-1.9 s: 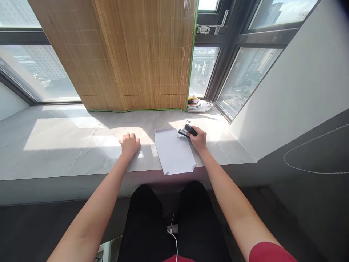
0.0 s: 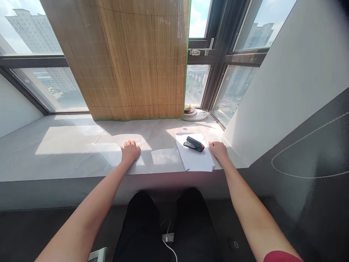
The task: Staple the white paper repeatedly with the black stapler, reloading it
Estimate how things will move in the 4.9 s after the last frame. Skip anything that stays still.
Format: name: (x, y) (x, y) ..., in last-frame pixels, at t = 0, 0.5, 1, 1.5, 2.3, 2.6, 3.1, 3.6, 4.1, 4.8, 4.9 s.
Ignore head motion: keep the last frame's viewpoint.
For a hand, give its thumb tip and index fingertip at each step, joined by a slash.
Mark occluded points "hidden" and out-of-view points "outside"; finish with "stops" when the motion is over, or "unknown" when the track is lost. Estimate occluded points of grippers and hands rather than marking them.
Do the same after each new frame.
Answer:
black stapler: (194, 144) (194, 144) (194, 144) (194, 144) (194, 144) (142, 148) (173, 146) (177, 144) (174, 148) (174, 148) (170, 145)
white paper sheets: (195, 152) (195, 152) (167, 156) (142, 160) (140, 159) (143, 158) (172, 156) (173, 154) (171, 154) stops
left hand: (137, 147)/(134, 145) (136, 147)/(134, 145) (134, 146)/(135, 144) (118, 151)/(117, 147) (118, 150)/(117, 147) (118, 150)/(118, 147) (117, 150)/(116, 147) (161, 156)/(162, 150) (160, 156)/(159, 152) (157, 152)/(156, 147) (144, 144)/(148, 143)
right hand: (208, 141)/(208, 148) (188, 137)/(185, 133) (164, 138)/(163, 134) (139, 142)/(138, 137) (156, 142)/(157, 147) (143, 154)/(143, 150) (174, 151)/(175, 148) (181, 148)/(180, 143) (181, 144)/(179, 145) (173, 150)/(174, 147) (170, 148)/(170, 145)

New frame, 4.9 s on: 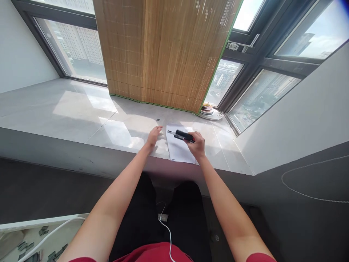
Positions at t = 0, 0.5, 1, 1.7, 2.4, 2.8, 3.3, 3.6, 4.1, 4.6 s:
black stapler: (184, 136) (165, 138) (185, 142) (186, 143) (186, 143) (186, 142) (187, 142) (187, 142) (188, 142) (192, 143)
strip of staples: (158, 119) (158, 119) (158, 119) hidden hidden (157, 124) (174, 135) (176, 138) hidden hidden
strip of staples: hidden hidden (154, 137) (195, 128) hidden hidden hidden hidden hidden hidden
left hand: (160, 128)/(163, 128) (151, 129)/(157, 127) (152, 129)/(158, 126) (162, 120)/(163, 119) (156, 122)/(158, 122) (156, 123)/(159, 123) (174, 136)/(177, 133) (175, 139)/(177, 139) (177, 141)/(178, 140) (179, 144)/(183, 138)
right hand: (185, 138)/(185, 136) (171, 141)/(164, 139) (184, 143)/(190, 141) (196, 130)/(194, 132) (206, 127)/(205, 128) (184, 145)/(184, 141) (187, 144)/(187, 140) (187, 144)/(187, 140) (188, 144)/(187, 140) (192, 143)/(192, 138)

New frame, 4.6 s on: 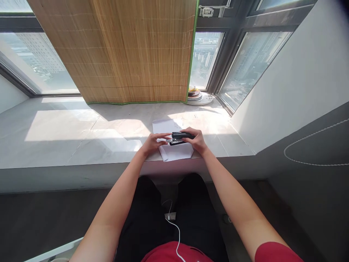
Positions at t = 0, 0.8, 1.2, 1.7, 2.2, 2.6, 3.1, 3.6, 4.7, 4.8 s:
black stapler: (182, 138) (194, 124) (193, 123) (191, 124) (186, 124) (183, 124) (182, 124) (182, 124) (191, 121) (194, 121)
white paper sheets: (172, 141) (175, 142) (174, 142) (173, 143) (176, 146) (179, 147) (178, 147) (178, 146) (176, 145) (174, 144)
left hand: (168, 142)/(171, 135) (164, 124)/(167, 124) (167, 119)/(168, 122) (167, 118)/(168, 120) (183, 136)/(185, 126) (186, 136)/(187, 126) (185, 136)/(187, 126) (186, 136)/(187, 126) (179, 131)/(182, 132) (176, 128)/(182, 126)
right hand: (181, 138)/(180, 132) (197, 124)/(196, 120) (198, 125)/(195, 121) (195, 126)/(192, 123) (191, 128)/(185, 121) (190, 128)/(183, 121) (189, 128)/(182, 121) (189, 130)/(181, 123) (198, 125)/(197, 120) (199, 125)/(198, 120)

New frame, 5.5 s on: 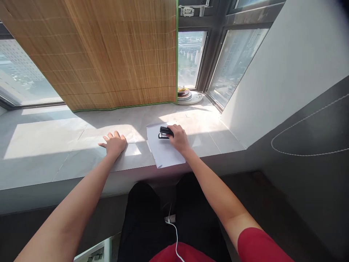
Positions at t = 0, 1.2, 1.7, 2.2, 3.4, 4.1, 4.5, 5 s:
black stapler: (166, 132) (189, 132) (181, 132) (181, 132) (181, 132) (151, 139) (155, 139) (157, 139)
white paper sheets: (166, 146) (189, 141) (180, 140) (180, 140) (180, 140) (150, 149) (154, 146) (154, 144)
left hand: (123, 136)/(119, 134) (121, 137)/(118, 135) (121, 137)/(118, 136) (122, 138)/(118, 136) (108, 143)/(105, 138) (126, 144)/(131, 141) (146, 145)/(147, 140) (138, 145)/(142, 140)
right hand: (169, 134)/(165, 129) (190, 135)/(190, 129) (206, 123)/(208, 130) (176, 123)/(175, 118) unknown

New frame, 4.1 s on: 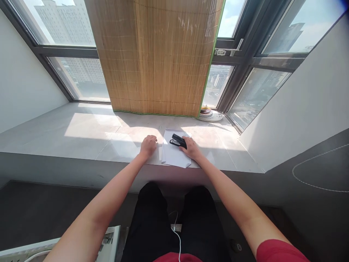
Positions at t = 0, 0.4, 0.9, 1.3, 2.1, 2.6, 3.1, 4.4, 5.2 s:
black stapler: (178, 141) (180, 143) (181, 143) (179, 143) (156, 146) (175, 144) stops
left hand: (153, 142)/(155, 141) (168, 147)/(169, 143) (162, 145)/(166, 142) (162, 144)/(165, 141) (144, 140)/(150, 133) (146, 140)/(151, 134) (146, 140)/(152, 134) (157, 129)/(158, 129) (157, 135)/(158, 133)
right hand: (181, 146)/(181, 139) (185, 144)/(182, 139) (189, 146)/(188, 139) (187, 146)/(189, 136) (162, 148)/(155, 148) (175, 143)/(178, 140) (151, 147)/(150, 150) (194, 145)/(196, 141) (193, 144)/(192, 142)

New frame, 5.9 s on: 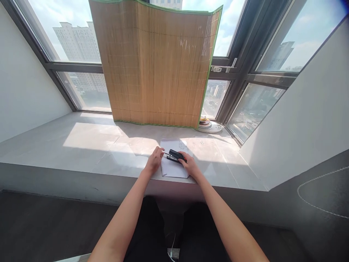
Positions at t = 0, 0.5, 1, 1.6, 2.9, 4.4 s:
black stapler: (177, 156) (176, 156) (176, 157) (176, 157) (176, 165) (197, 150)
left hand: (162, 151)/(164, 151) (163, 155)/(167, 149) (163, 155)/(166, 155) (162, 155)/(166, 155) (170, 167)/(171, 160) (175, 143)/(176, 145)
right hand: (180, 159)/(177, 153) (180, 159)/(177, 153) (180, 160)/(177, 153) (180, 160)/(177, 154) (179, 165)/(176, 160) (198, 149)/(195, 147)

